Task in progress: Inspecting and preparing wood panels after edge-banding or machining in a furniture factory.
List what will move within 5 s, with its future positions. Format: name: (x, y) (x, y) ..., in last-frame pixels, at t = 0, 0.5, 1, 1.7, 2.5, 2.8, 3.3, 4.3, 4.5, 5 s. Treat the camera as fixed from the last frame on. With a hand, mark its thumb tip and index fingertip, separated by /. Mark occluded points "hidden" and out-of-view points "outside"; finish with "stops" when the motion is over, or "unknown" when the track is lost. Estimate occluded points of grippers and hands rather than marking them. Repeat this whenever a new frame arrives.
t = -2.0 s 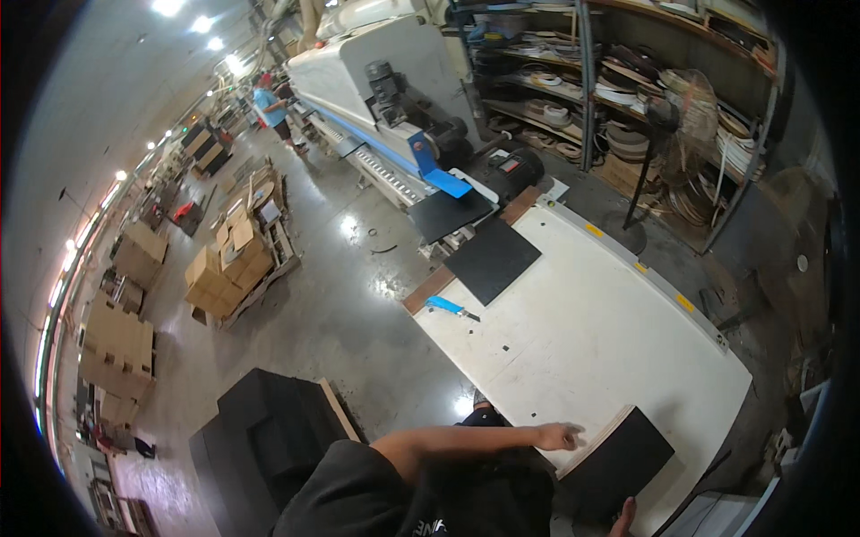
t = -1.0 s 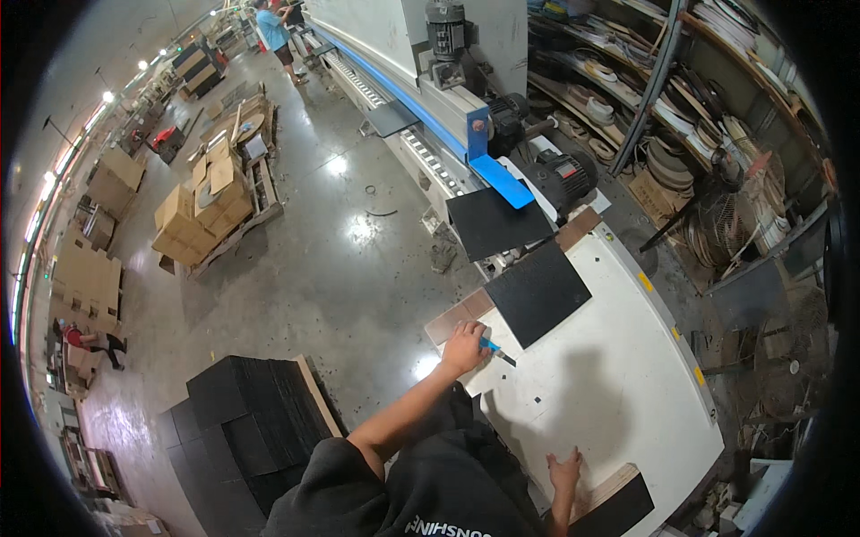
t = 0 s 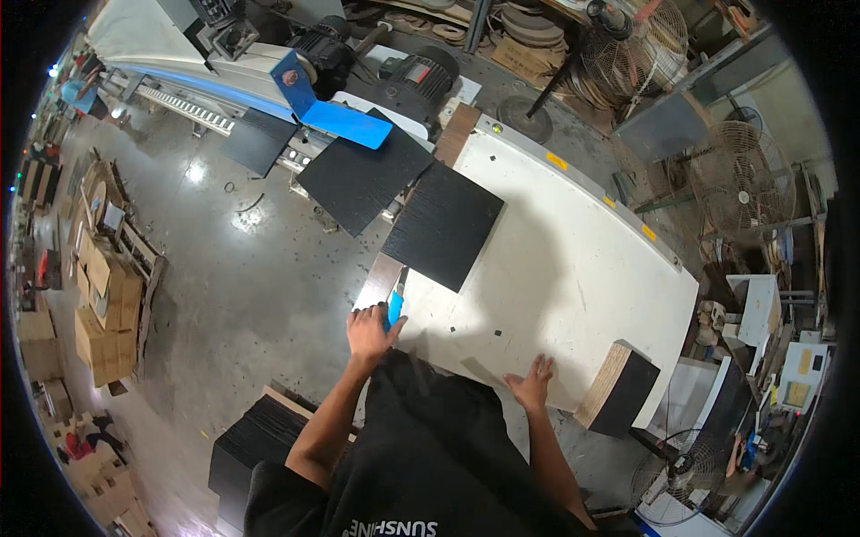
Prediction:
blue-handled utility knife: (396, 303) (391, 306) (391, 306) (391, 306) (391, 306) (392, 296) (398, 341) (457, 407) (449, 412) (458, 396)
black wood-grain panel: (259, 141) (259, 141) (259, 141) (370, 180) (561, 381) (555, 382) (543, 378) stops
black wood-grain panel: (363, 176) (375, 185) (450, 223) (452, 231) stops
left hand: (401, 320)/(381, 313) (374, 210)/(356, 183) (439, 260)/(431, 230) (365, 223)/(362, 230) (478, 375)/(476, 365) (403, 312)/(385, 299) (399, 357)/(387, 349) (457, 417)/(449, 416) (448, 419)/(440, 420) (469, 395)/(468, 400)
right hand: (505, 378)/(543, 355) (502, 379)/(541, 356) (501, 379)/(540, 357) (498, 378)/(538, 355) (535, 373)/(565, 348) (509, 377)/(537, 341) (503, 369)/(524, 334) stops

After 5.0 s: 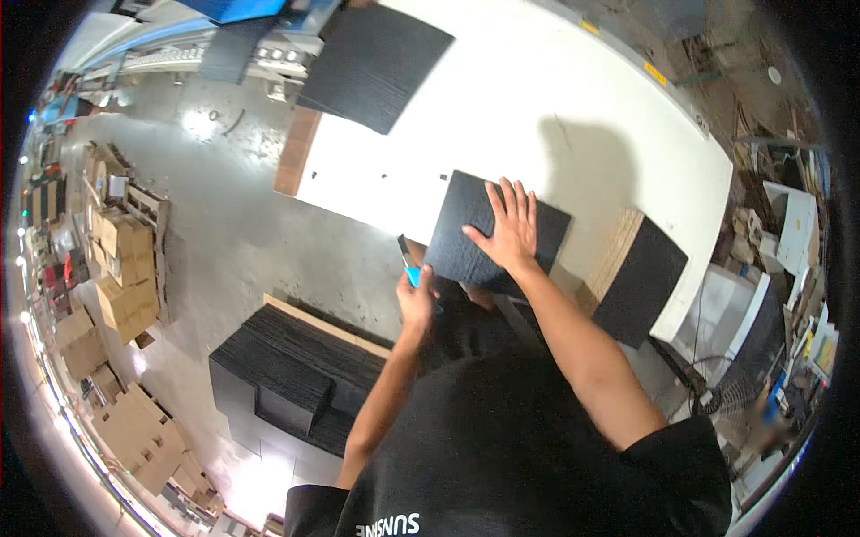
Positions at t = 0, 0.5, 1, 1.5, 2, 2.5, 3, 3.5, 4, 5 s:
blue-handled utility knife: (410, 267) (398, 236) (419, 202) (374, 157) (412, 131) (454, 156) (440, 174) (482, 179) (478, 178) (489, 163)
black wood-grain panel: (496, 235) (496, 217) (577, 213) (617, 204) (567, 176) (565, 204) (577, 203) (581, 210) (583, 209) (581, 198)
left hand: (426, 267)/(427, 275) (423, 226)/(415, 220) (468, 194)/(444, 170) (440, 172)/(431, 155) (454, 151)/(453, 140) (477, 172)/(476, 160) (445, 177)/(433, 144) (454, 205)/(471, 159) (450, 204)/(467, 164) (461, 185)/(478, 148)
right hand: (467, 227)/(491, 182) (525, 176)/(532, 165) (634, 193)/(618, 168) (669, 234)/(661, 214) (607, 209)/(610, 200) (593, 212)/(635, 205) (508, 183)/(521, 173) (505, 190)/(520, 179) (506, 188)/(520, 177) (508, 178)/(524, 170)

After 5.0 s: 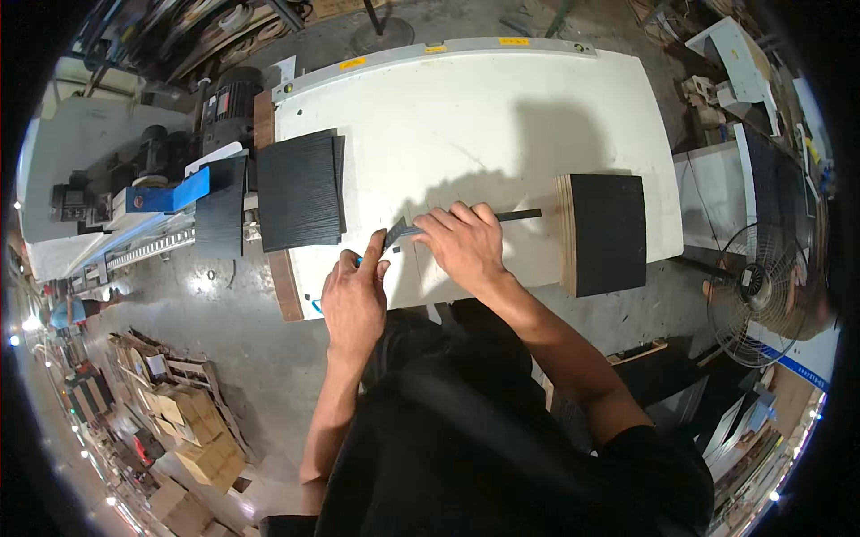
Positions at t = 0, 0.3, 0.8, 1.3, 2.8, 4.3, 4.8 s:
blue-handled utility knife: (383, 246) (328, 215) (364, 269) (350, 252) (317, 254) (323, 280) (317, 279)
black wood-grain panel: (468, 222) (458, 241) (451, 240) (450, 235) (439, 211) (438, 221) (433, 235)
left hand: (384, 265)/(380, 233) (335, 230)/(327, 209) (381, 265)/(380, 259) (361, 254)/(363, 250) (368, 246)/(366, 241) (307, 262)/(312, 261) (361, 257)/(354, 238)
right hand: (417, 237)/(424, 225) (422, 268)/(419, 256) (417, 258)/(416, 245) (412, 253)/(415, 240) (393, 240)/(404, 213) (397, 251)/(415, 228) (515, 197)/(522, 192)

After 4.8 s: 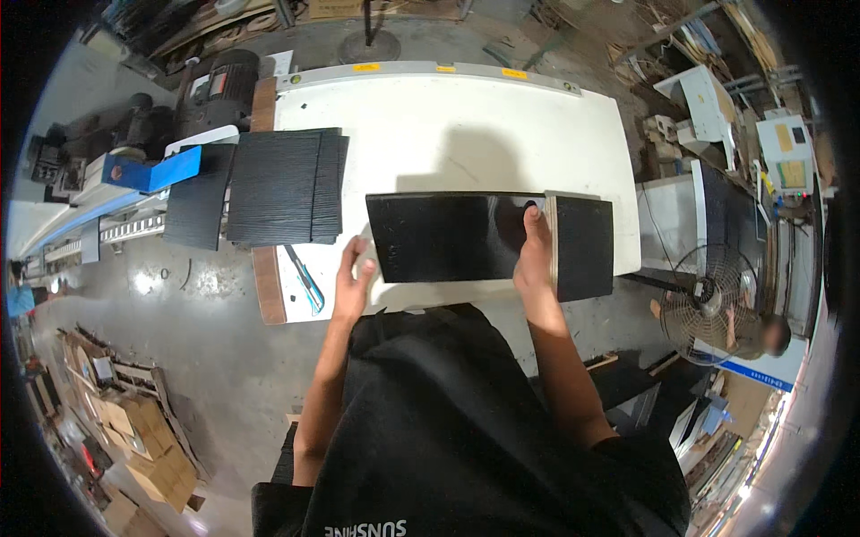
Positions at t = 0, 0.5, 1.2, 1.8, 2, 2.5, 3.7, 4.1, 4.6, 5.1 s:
black wood-grain panel: (454, 238) (474, 239) (579, 257) (590, 250) stops
bundle of five black panels: hidden hidden hidden hidden hidden hidden (309, 188) (288, 191) (295, 186) (317, 191)
left hand: (368, 258)/(355, 240) (409, 239)/(411, 239) (522, 220)/(518, 205) (552, 211)/(557, 187) (554, 213)/(559, 188) (572, 272)/(544, 272) (237, 239)/(227, 248) (214, 233)/(219, 241) (228, 211)/(222, 220) (292, 196)/(256, 188)
right hand: (525, 210)/(522, 207) (544, 241)/(543, 227) (587, 295)/(597, 289) (582, 286)/(600, 290) (585, 288)/(601, 289) (599, 277)/(598, 270) (427, 204)/(432, 197) (345, 181)/(379, 184) (342, 185)/(380, 185) (350, 179)/(368, 188)

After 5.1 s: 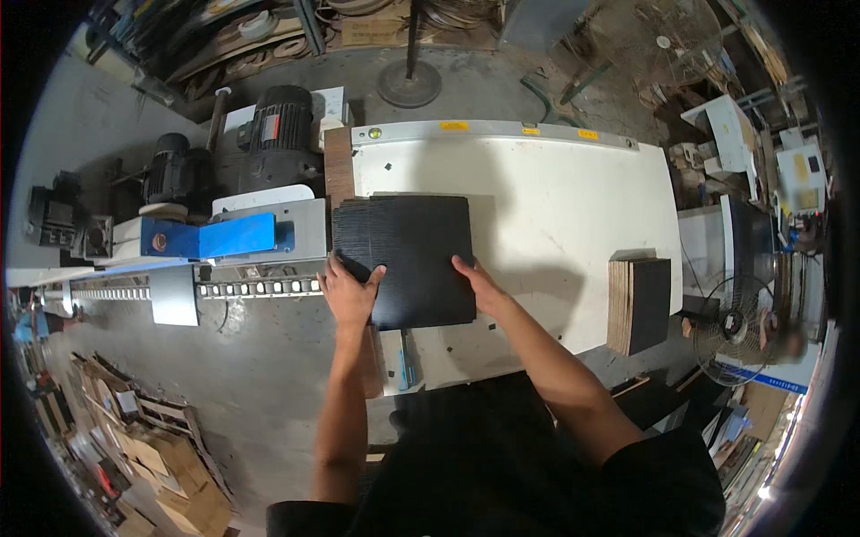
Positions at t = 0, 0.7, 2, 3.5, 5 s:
bundle of five black panels: (407, 262) (401, 257) (533, 281) (523, 360) (567, 329)
left hand: (386, 271)/(337, 258) (386, 252)/(345, 255) (514, 310)/(491, 252) (501, 365)/(493, 336) (524, 338)/(508, 304)
right hand: (454, 256)/(457, 256) (432, 263)/(442, 262) (561, 307)/(585, 263) (569, 353)/(571, 319) (605, 345)/(624, 304)

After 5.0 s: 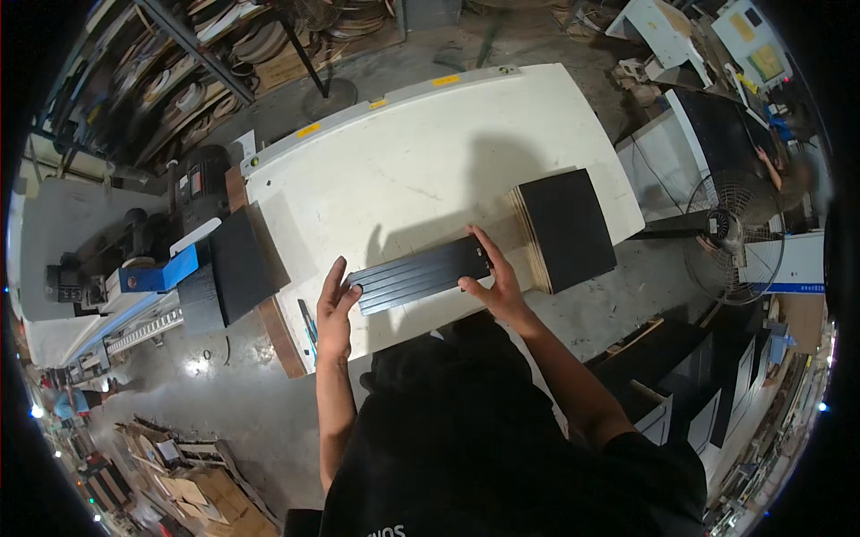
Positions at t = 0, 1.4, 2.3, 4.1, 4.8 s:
black wood-grain panel: (245, 263) (250, 183) (483, 127) (483, 127) hidden
black wood-grain panel: (200, 301) (200, 301) (200, 301) (254, 124) (478, 116)
left hand: (357, 290)/(343, 261) (167, 240)/(170, 232) (331, 205)/(338, 205) (193, 199)/(184, 196) (405, 152)/(402, 156)
right hand: (462, 281)/(476, 229) (451, 276)/(461, 237) (455, 279)/(465, 239) (445, 291)/(455, 251) (446, 300)/(448, 255)

